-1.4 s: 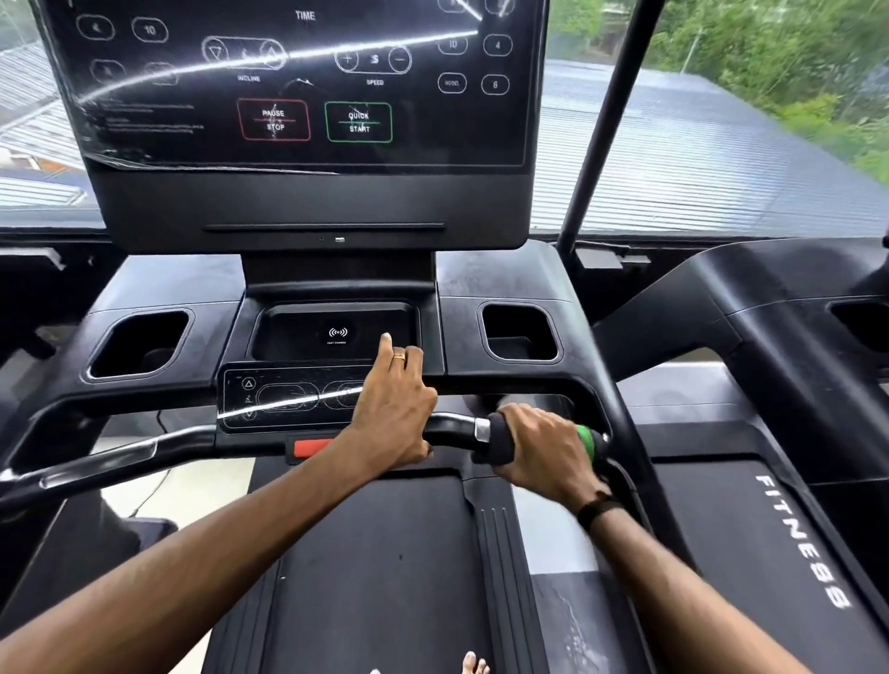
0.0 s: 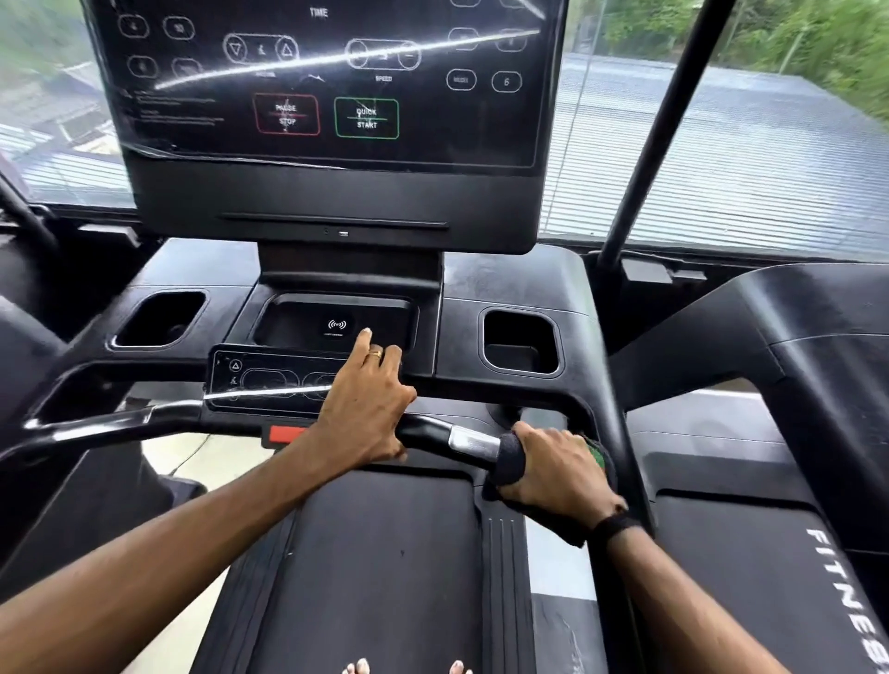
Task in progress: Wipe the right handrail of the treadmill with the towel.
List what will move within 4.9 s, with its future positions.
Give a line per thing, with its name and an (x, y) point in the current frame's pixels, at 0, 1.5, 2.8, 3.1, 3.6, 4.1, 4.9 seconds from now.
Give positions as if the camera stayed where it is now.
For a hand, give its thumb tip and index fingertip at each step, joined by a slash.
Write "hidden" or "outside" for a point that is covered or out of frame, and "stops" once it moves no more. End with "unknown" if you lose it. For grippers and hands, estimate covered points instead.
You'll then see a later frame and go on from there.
dark towel with green patch: (545, 479) (448, 443) (323, 400) (249, 382) (237, 391) (341, 419) (300, 411)
left hand: (412, 457)/(400, 399) (400, 469)/(429, 344) (179, 366)/(196, 329) (172, 352)/(203, 323) (160, 347)/(202, 324) (178, 362)/(220, 332) (178, 360)/(217, 329)
right hand: (494, 485)/(518, 453) (386, 454)/(412, 412) (262, 368)/(336, 318) (176, 382)/(234, 312) (172, 422)/(187, 341) (306, 419)/(345, 351) (239, 398)/(288, 324)

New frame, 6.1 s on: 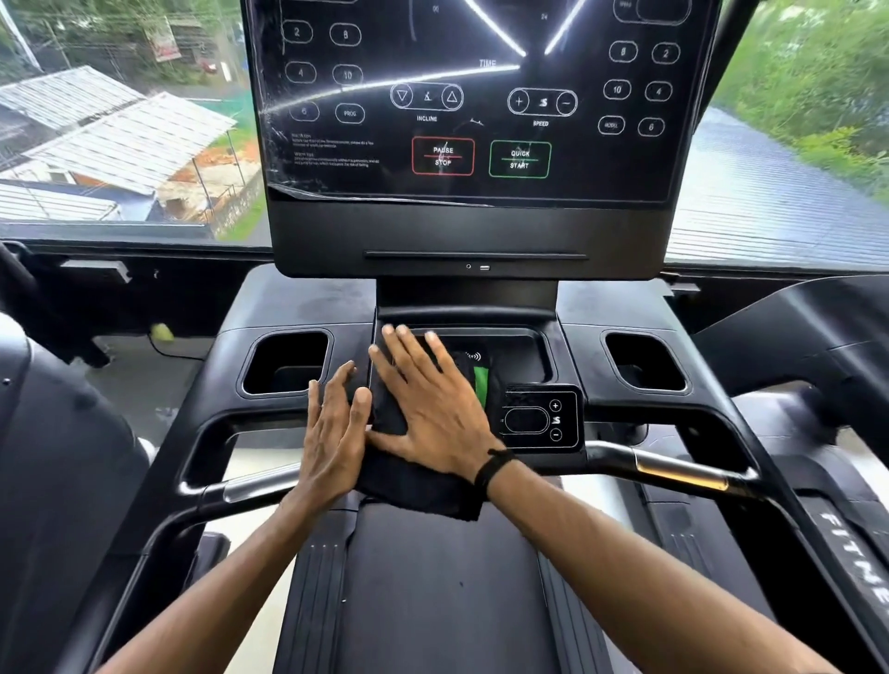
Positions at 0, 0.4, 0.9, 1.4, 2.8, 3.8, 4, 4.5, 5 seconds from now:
dark towel with green patch: (428, 438) (484, 434) (546, 437) (543, 442) (402, 439) (317, 467) (294, 481) (252, 502) (325, 479)
left hand: (360, 389)/(354, 365) (376, 364)/(359, 337) (389, 371)/(366, 348) (387, 371)/(365, 352) (266, 440)/(265, 433) (122, 494)/(127, 464) (116, 497)/(121, 466) (128, 492)/(126, 459) (136, 490)/(139, 463)
right hand: (365, 428)/(385, 345) (429, 402)/(456, 332) (503, 410)/(528, 364) (503, 416)/(538, 373) (364, 505)/(360, 441) (283, 489)/(286, 471) (249, 500)/(253, 484) (189, 545)/(208, 499) (314, 516)/(314, 450)

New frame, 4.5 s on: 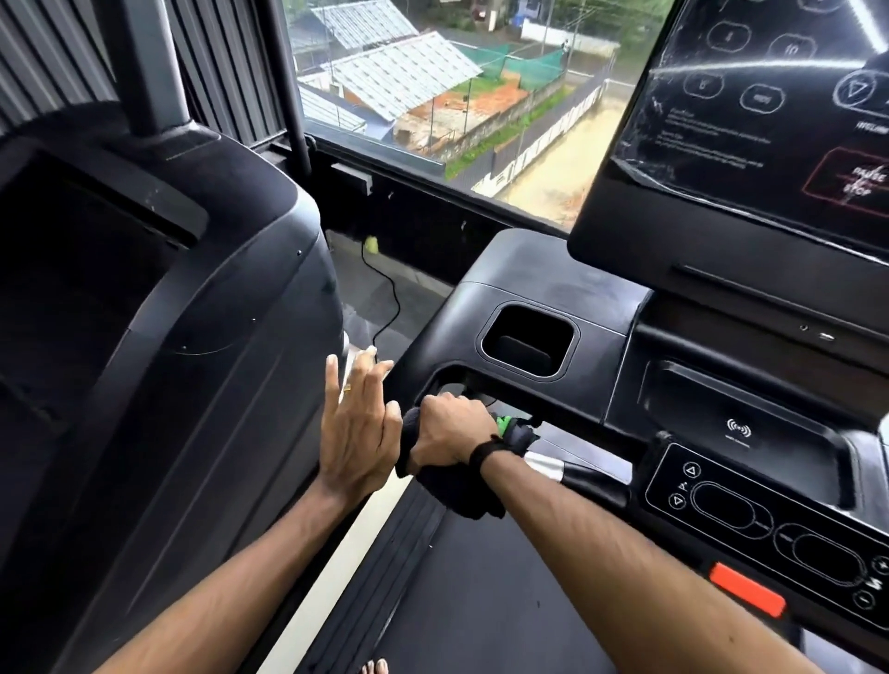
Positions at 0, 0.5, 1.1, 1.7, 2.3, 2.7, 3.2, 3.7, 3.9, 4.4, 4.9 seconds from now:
dark towel with green patch: (461, 459) (533, 476) (537, 471) (454, 447) (465, 446) (556, 476) (509, 479) (434, 452) (425, 440) (381, 523) outside
left hand: (387, 402)/(389, 370) (397, 406)/(399, 380) (387, 402)/(392, 378) (377, 401)/(382, 372) (400, 409)/(400, 376) (399, 411)/(399, 382) (377, 402)/(383, 377) (190, 546)/(209, 509) (114, 651)/(131, 603) outside/(144, 655) outside
right hand: (404, 468)/(426, 434) (510, 505)/(532, 441) (512, 490)/(530, 463) (427, 453)/(440, 431) (459, 473)/(458, 447) (549, 505)/(555, 465) (446, 478)/(501, 456) (417, 417)/(434, 424) (421, 390)/(418, 420) (371, 466)/(365, 494) outside

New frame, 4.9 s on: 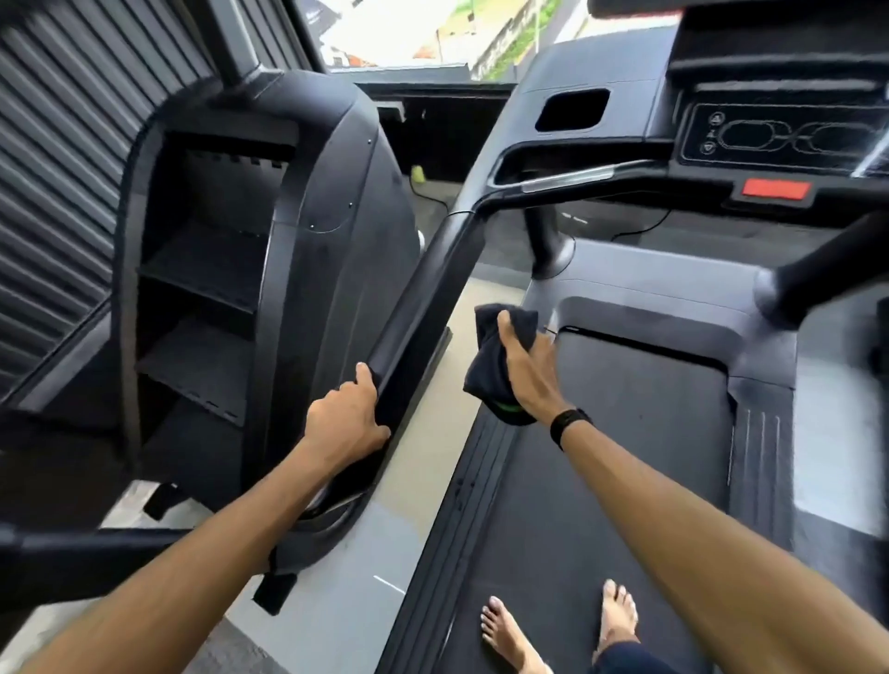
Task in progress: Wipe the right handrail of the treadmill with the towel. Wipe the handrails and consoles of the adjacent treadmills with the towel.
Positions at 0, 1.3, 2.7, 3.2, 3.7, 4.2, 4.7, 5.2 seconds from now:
dark towel with green patch: (503, 364) (514, 468) outside hidden hidden hidden hidden outside
left hand: (384, 423)/(356, 357) (365, 488)/(364, 482) outside unknown
right hand: (500, 310)/(493, 330) (505, 417)/(493, 423) outside unknown

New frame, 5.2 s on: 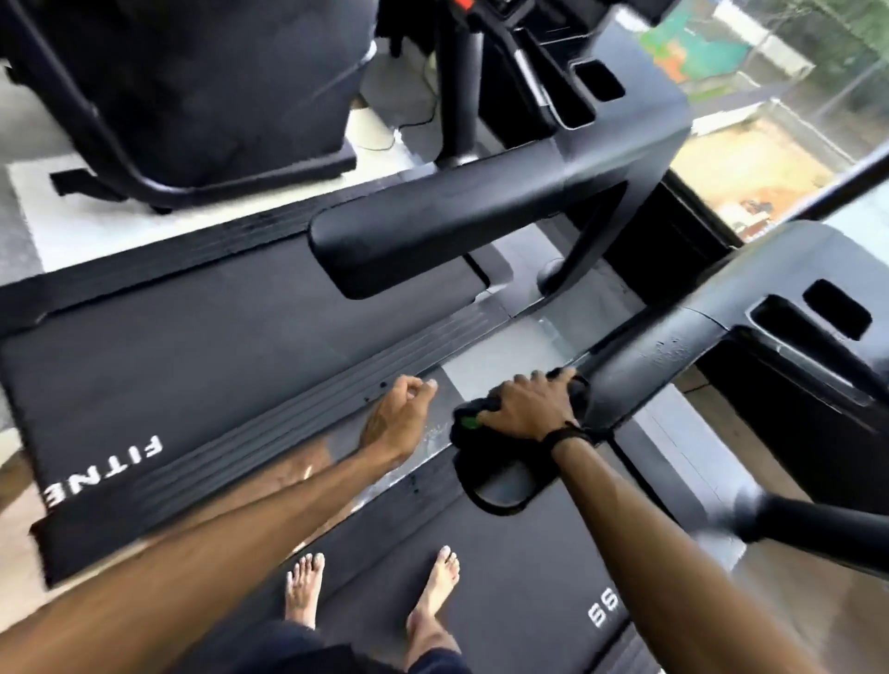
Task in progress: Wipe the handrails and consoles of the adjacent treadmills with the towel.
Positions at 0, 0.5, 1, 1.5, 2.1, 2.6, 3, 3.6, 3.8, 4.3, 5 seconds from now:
dark towel with green patch: (514, 420) (539, 417) (515, 445) (505, 422) (558, 383) (588, 398) (550, 381) (644, 339) (620, 341) (606, 384) (581, 363)
left hand: (437, 376)/(429, 393) (447, 385)/(436, 387) (454, 357)/(448, 366) (456, 346)/(452, 368) (453, 344)/(458, 368) (483, 356)/(481, 379) (497, 348)/(493, 372) (542, 322)/(525, 335) (543, 315)/(533, 338) (545, 315)/(538, 339) (544, 330)/(519, 332)
right hand: (469, 415)/(495, 404) (524, 418)/(522, 404) (501, 459)/(490, 431) (469, 431)/(483, 420) (518, 394)/(534, 388) (582, 414)/(575, 386) (524, 389)/(538, 381) (636, 345)/(626, 340) (591, 343)/(605, 347) (604, 396)/(587, 372) (546, 375)/(552, 368)

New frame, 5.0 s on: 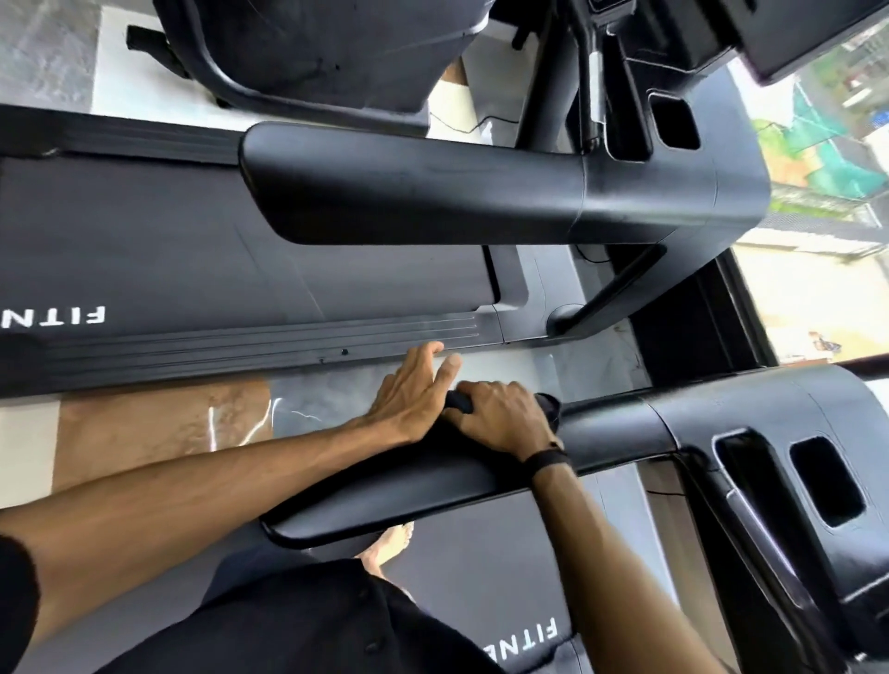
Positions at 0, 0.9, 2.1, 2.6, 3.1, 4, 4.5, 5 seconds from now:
dark towel with green patch: (493, 411) (596, 392) (586, 411) (647, 394) (558, 415) (543, 409) (367, 448) (305, 481)
left hand: (459, 355)/(444, 349) (549, 362)/(512, 334) (578, 328)/(551, 321) (556, 335)/(534, 331) (585, 330)/(551, 321) (517, 356)/(496, 363) (379, 347)/(382, 362) (414, 355)/(413, 372)
right hand: (447, 408)/(463, 403) (558, 388)/(564, 387) (542, 412)/(542, 401) (612, 381)/(621, 388) (510, 419)/(510, 405) (508, 393)/(520, 389) (287, 429)/(326, 412) (260, 505)/(280, 454)

